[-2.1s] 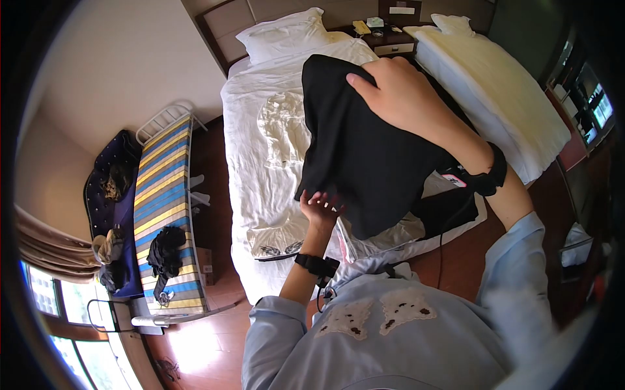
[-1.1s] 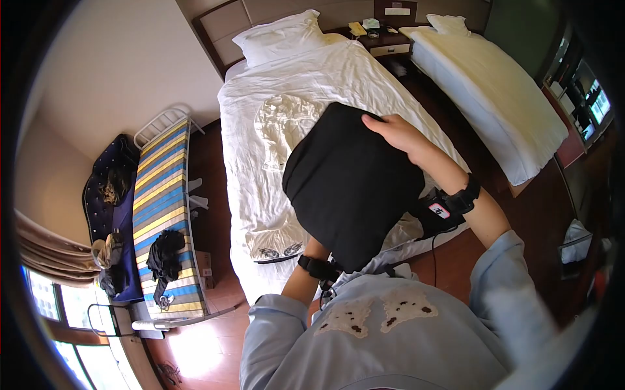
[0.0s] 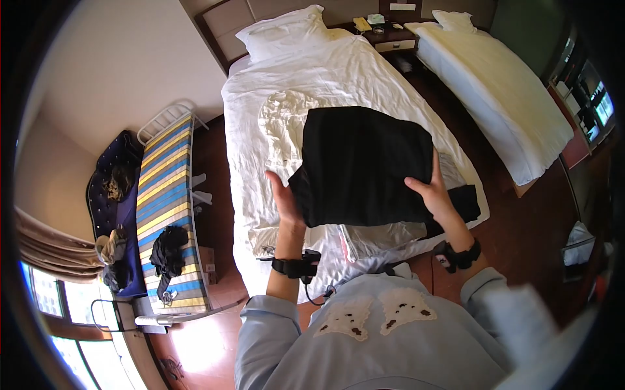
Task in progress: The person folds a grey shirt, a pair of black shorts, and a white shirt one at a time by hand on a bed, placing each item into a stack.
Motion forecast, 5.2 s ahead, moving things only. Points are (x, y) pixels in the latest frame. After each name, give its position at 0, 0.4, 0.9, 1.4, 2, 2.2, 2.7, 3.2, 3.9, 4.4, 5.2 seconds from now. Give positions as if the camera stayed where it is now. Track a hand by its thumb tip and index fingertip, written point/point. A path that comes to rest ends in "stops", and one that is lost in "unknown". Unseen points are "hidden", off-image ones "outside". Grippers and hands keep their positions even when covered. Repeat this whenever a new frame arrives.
black shorts: (361, 168) (369, 161) (389, 152) (378, 209) (379, 220) (377, 221) (380, 219) (380, 221) (384, 220) (375, 214) (370, 209)
left hand: (280, 170)/(315, 160) (343, 181)/(334, 157) (340, 146)/(343, 113) (362, 174)/(380, 173) (372, 182)/(370, 174) (373, 188)/(374, 183) (387, 176)/(384, 175) (382, 183)/(379, 180) (395, 182)/(391, 174) (395, 237)/(400, 224) (385, 213)/(386, 206)
right hand: (407, 180)/(425, 142) (413, 169)/(420, 127) (422, 166)/(435, 137) (410, 219)/(408, 211) (400, 234)/(398, 234) (400, 228)/(401, 229) (406, 229)/(407, 230) (401, 233)/(408, 238) (403, 240)/(406, 239) (409, 232)/(409, 232) (389, 206)/(391, 191)

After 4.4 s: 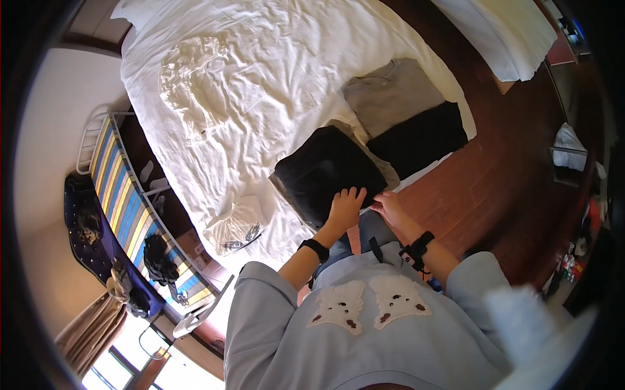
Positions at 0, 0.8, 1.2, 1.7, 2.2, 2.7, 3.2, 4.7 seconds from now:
white shirt: (195, 86) (195, 86) (195, 86) (191, 88) (197, 85) (201, 87) (194, 78) (270, 214)
left hand: (358, 210)/(361, 194) (335, 191)/(334, 183) (297, 170)/(287, 152) (221, 124)/(218, 118) (201, 127)/(199, 117) (216, 143)/(212, 137) (170, 137)/(175, 135) (207, 345)/(198, 296)
right hand: (376, 195)/(376, 196) (340, 180)/(336, 161) (310, 199)/(295, 184) unknown

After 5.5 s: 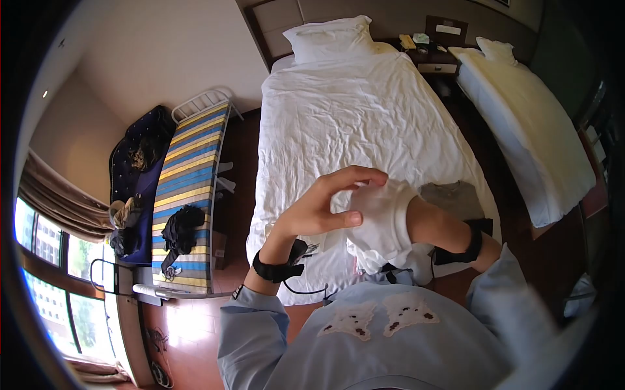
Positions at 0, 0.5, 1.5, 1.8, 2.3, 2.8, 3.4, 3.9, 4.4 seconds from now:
white shirt: (381, 224) (338, 215) (331, 205) (337, 204) (334, 215) (312, 191) (275, 155) (271, 154) (303, 149)
left hand: (364, 220)/(377, 171) (319, 173)/(319, 178) (262, 168)/(264, 168) (281, 174)/(282, 181) (279, 184)/(280, 192) (207, 157)/(215, 148) (94, 116)/(100, 100) (87, 136)/(83, 123) (103, 130)/(100, 117)
right hand: (374, 227)/(368, 219) (368, 235)/(376, 234) (417, 150)/(415, 137) (417, 127)/(416, 128) (405, 159)/(407, 151) (411, 118)/(399, 107) (417, 49)/(414, 43) (495, 32)/(479, 15) unknown

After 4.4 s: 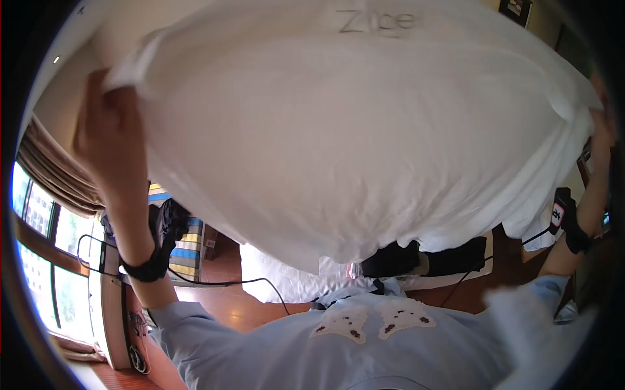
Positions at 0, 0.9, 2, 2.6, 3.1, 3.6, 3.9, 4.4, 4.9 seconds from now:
white shirt: (347, 136) (396, 176) (381, 188) (420, 266) (410, 241) (409, 222) (392, 221) (430, 196) (435, 189)
left hand: (119, 85)/(118, 70) (298, 106)/(300, 114) (303, 112)/(301, 111) (392, 211)/(394, 210) (425, 199)/(422, 156) (424, 158)/(409, 150) (422, 137)/(402, 128) (416, 191)/(414, 171) (381, 213)/(380, 199)

